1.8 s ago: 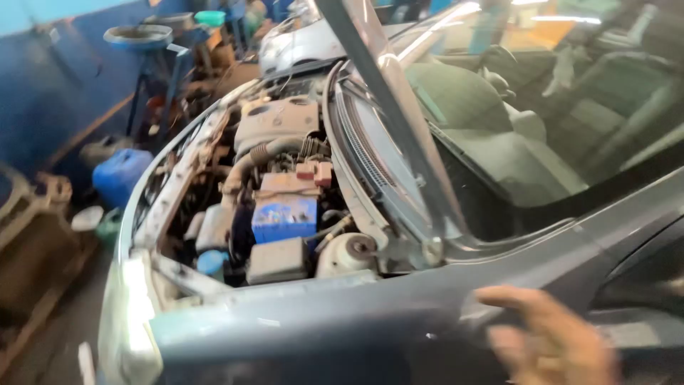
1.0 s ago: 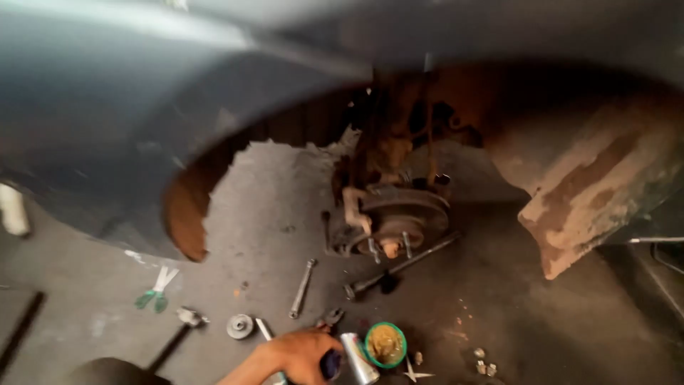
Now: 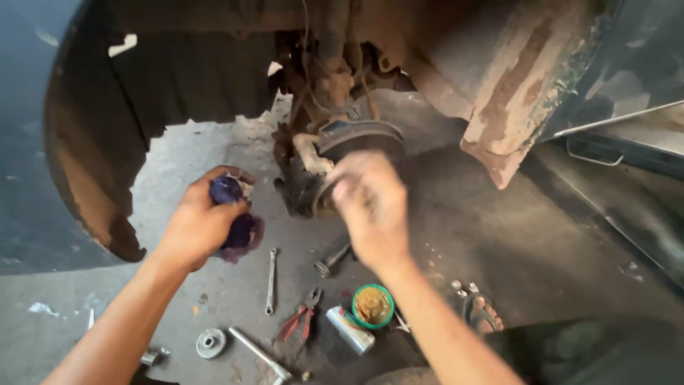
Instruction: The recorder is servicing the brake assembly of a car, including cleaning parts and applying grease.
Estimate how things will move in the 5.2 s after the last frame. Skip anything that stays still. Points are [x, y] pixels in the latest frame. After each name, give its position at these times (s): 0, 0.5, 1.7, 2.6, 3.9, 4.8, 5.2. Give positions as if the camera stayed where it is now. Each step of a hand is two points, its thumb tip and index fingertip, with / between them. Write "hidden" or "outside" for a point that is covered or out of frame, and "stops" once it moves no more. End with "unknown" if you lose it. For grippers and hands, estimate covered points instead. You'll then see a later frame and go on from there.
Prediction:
purple, pink and blue cleaning rag: [235, 214] [277, 252] [270, 344] outside outside [265, 339] [254, 311]
steel caliper slide pin: hidden hidden hidden hidden hidden [303, 345] [276, 292]
left hand: [251, 209]/[255, 183] [276, 232]/[287, 225] [262, 323]/[264, 314] [249, 178]/[259, 186] [275, 188]/[279, 191] outside [246, 308]/[253, 305]
right hand: [342, 184]/[342, 177] [274, 273]/[283, 227] [324, 314]/[319, 312] [310, 339]/[311, 334] outside [308, 345]/[307, 337] [291, 292]/[284, 281]

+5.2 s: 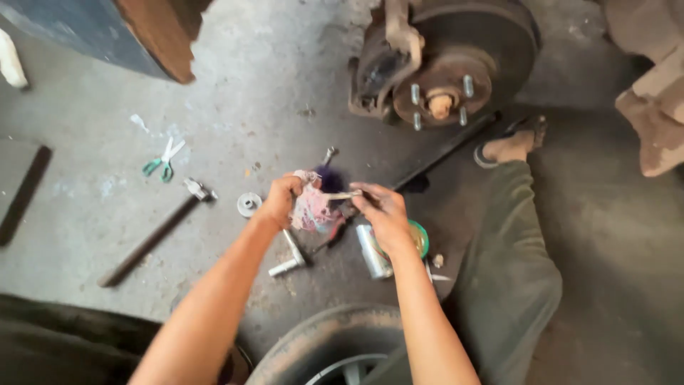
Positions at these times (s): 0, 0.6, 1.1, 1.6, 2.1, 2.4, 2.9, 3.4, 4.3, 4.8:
purple, pink and blue cleaning rag: [315, 201] [330, 184] [329, 189] [335, 208] [346, 209] [339, 200] [321, 180] [340, 181] [346, 174] [330, 162]
steel caliper slide pin: [342, 196] [350, 198] [353, 202] [370, 213] [375, 216] [364, 223] [380, 195] [367, 210] [367, 214] [355, 194]
left hand: [309, 199]/[317, 200] [318, 182]/[336, 178] [319, 174]/[342, 175] [348, 219]/[352, 215] [354, 213]/[360, 213] [348, 206]/[350, 206] [323, 176]/[334, 176] [350, 175]/[358, 183] [350, 174]/[363, 174] [330, 153]/[342, 169]
right hand: [355, 202]/[353, 188] [354, 205]/[360, 193] [353, 211]/[362, 197] [377, 225]/[370, 202] [374, 223]/[370, 204] [358, 230]/[364, 220] [382, 215]/[391, 204] [377, 199]/[376, 202] [368, 213]/[378, 207] [381, 208]/[376, 213]

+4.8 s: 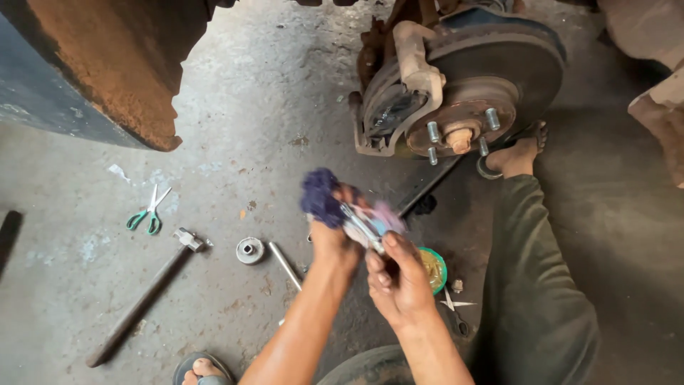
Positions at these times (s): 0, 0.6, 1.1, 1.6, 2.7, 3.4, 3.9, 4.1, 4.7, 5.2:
purple, pink and blue cleaning rag: [333, 203] [374, 218] [327, 203] [285, 197] [384, 259] [402, 256] [376, 233] [378, 234] [261, 242] [281, 252]
steel caliper slide pin: [361, 227] [402, 242] [398, 219] [398, 257] [395, 267] [409, 251] [394, 218] [396, 221] [431, 231] [442, 258]
left hand: [326, 184]/[342, 200] [375, 207]/[392, 222] [294, 179]/[317, 182] [269, 173]/[284, 186] [387, 257]/[396, 247] [405, 242]/[413, 235] [396, 231]/[394, 223] [388, 229]/[393, 225] [293, 232]/[254, 234] [371, 266]/[357, 255]
right hand: [392, 240]/[387, 244] [410, 248]/[408, 243] [417, 246]/[414, 235] [411, 248]/[406, 238] [407, 279]/[404, 250] [418, 255]/[423, 233] [406, 238]/[410, 226] [408, 240]/[413, 237] [447, 236]/[448, 226] [449, 252]/[451, 240]

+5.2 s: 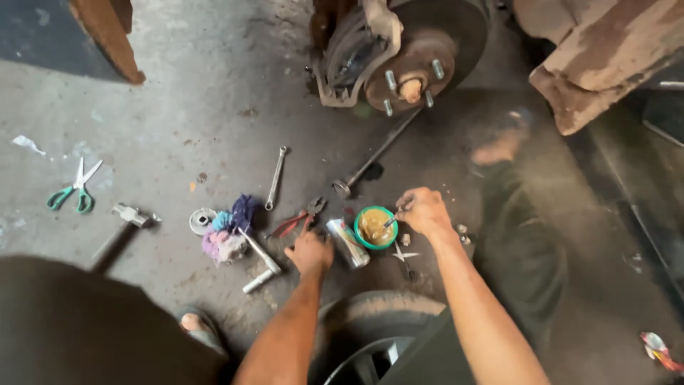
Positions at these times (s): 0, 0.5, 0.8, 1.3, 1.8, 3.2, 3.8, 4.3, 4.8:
steel caliper slide pin: [393, 219] [397, 237] [393, 238] [399, 235] [402, 234] [405, 229] [365, 210] [295, 14] [324, 44]
left hand: [328, 236]/[313, 228] [330, 233]/[332, 221] [350, 232]/[352, 219] [344, 226]/[346, 214] [335, 226]/[335, 211] [322, 222]/[319, 211] [288, 174]/[287, 166] [310, 85]/[326, 79] [313, 79]/[325, 83]
right hand: [399, 213]/[400, 203] [402, 241]/[402, 230] [397, 243]/[398, 235] [402, 239]/[407, 234] [404, 227]/[413, 237] [418, 229]/[418, 219] [375, 190]/[366, 180] outside [312, 7]/outside

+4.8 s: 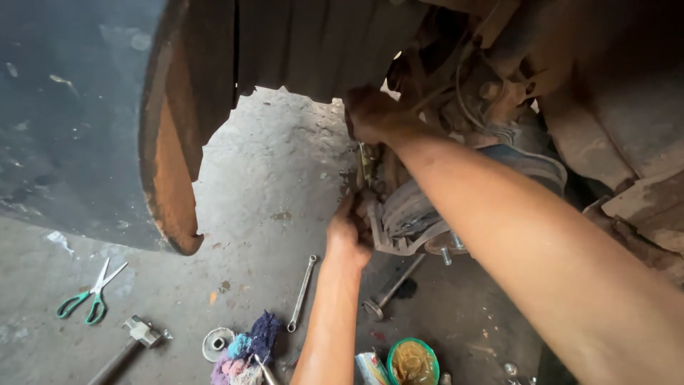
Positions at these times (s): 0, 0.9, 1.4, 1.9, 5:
steel caliper slide pin: [363, 160] [366, 178] [369, 179] [369, 180] hidden
left hand: [349, 192]/[361, 199] [349, 193]/[359, 194] [354, 192]/[362, 191] [350, 193]/[361, 193] [320, 163]/[330, 161]
right hand: [356, 128]/[352, 118] [363, 162]/[363, 154] [362, 164]/[363, 155] [359, 164]/[356, 154] [358, 345]/[345, 343]

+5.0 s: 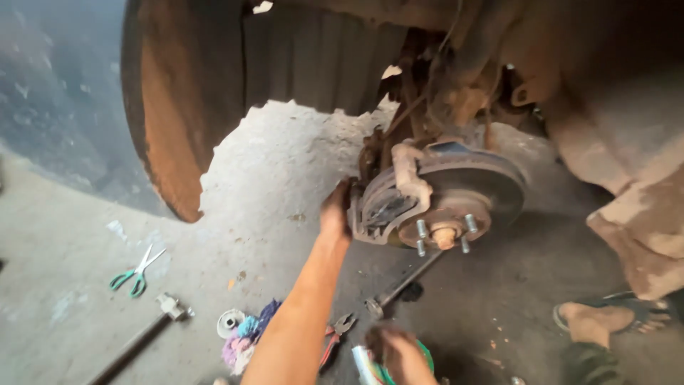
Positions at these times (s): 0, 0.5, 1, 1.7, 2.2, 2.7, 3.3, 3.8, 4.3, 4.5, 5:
purple, pink and blue cleaning rag: [248, 336] [248, 336] [248, 336] [248, 336] [248, 336] [248, 336] [248, 336] [248, 336] [261, 346] [273, 343] [257, 362]
left hand: [348, 181]/[358, 180] [364, 193]/[371, 190] [359, 178]/[370, 184] [358, 181]/[383, 196] [373, 211]/[375, 217] [381, 211]/[382, 215] [353, 354]/[347, 341] [253, 379]/[220, 345] [249, 351]/[238, 351] [258, 348]/[252, 333] [330, 308]/[335, 285]
right hand: [380, 363]/[368, 359] [362, 193]/[357, 183] [381, 188]/[377, 182] [402, 207]/[400, 210] unknown

